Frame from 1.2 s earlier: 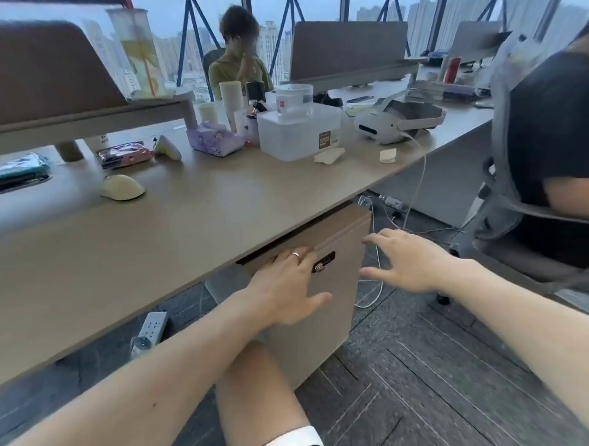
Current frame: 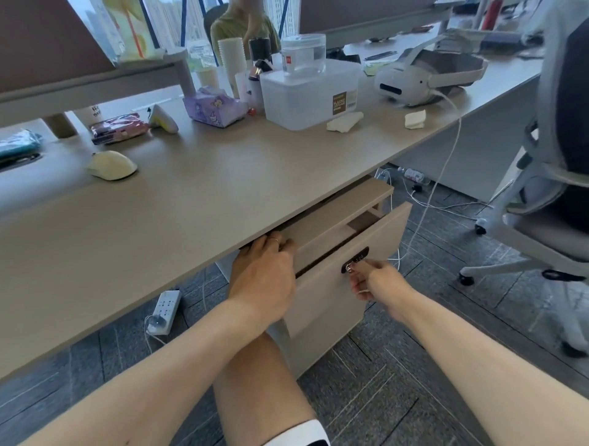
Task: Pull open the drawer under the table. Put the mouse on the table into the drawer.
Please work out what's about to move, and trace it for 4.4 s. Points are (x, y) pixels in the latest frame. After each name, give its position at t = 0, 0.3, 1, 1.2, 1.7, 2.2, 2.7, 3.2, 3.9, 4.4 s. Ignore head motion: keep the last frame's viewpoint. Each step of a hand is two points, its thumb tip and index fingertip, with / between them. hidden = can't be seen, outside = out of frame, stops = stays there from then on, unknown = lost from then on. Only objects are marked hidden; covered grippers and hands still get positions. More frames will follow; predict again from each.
light wooden drawer with black lock: (342, 264) (353, 274) (373, 294) (374, 295) (382, 299) stops
cream computer mouse: (112, 166) (112, 166) (112, 166) (112, 166) (112, 166) (112, 166) (112, 166) (100, 166) (68, 189) (158, 220)
left hand: (281, 268)/(287, 246) (291, 269)/(288, 242) (298, 269)/(289, 249) (298, 270)/(289, 251) (326, 284)/(308, 246) (189, 211)/(169, 184) outside outside outside (145, 258)/(137, 229)
right hand: (355, 269)/(352, 268) (385, 291)/(382, 303) (442, 341)/(432, 347) (446, 343)/(435, 350) (452, 305)/(467, 306) (242, 232)/(256, 192) (92, 214)/(111, 184) (83, 188)/(83, 152) (68, 202)/(50, 173) (180, 237)/(153, 192)

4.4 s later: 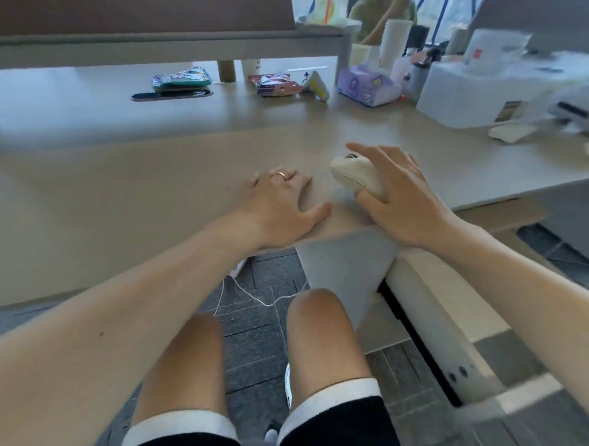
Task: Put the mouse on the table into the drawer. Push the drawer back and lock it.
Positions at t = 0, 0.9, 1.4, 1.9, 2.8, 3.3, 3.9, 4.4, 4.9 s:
light wooden drawer with black lock: (465, 322) (465, 322) (465, 322) (465, 322) (465, 322) (465, 322) (456, 305) (443, 272) (435, 261)
cream computer mouse: (357, 175) (576, 291) (504, 291) (502, 296) (535, 287) outside outside outside hidden
left hand: (331, 204)/(309, 177) (480, 310)/(455, 231) (471, 314)/(452, 231) (466, 316)/(450, 233) (465, 324)/(451, 231) (469, 323)/(456, 233) (509, 317)/(451, 233) (465, 292)/(451, 235) (412, 271)/(444, 239)
right hand: (362, 196)/(348, 149) (538, 301)/(544, 245) (492, 306)/(481, 265) (482, 316)/(474, 272) (490, 299)/(492, 257) (570, 325)/outside (553, 310)/(565, 309) (494, 267)/(514, 272) (475, 251)/(483, 248)

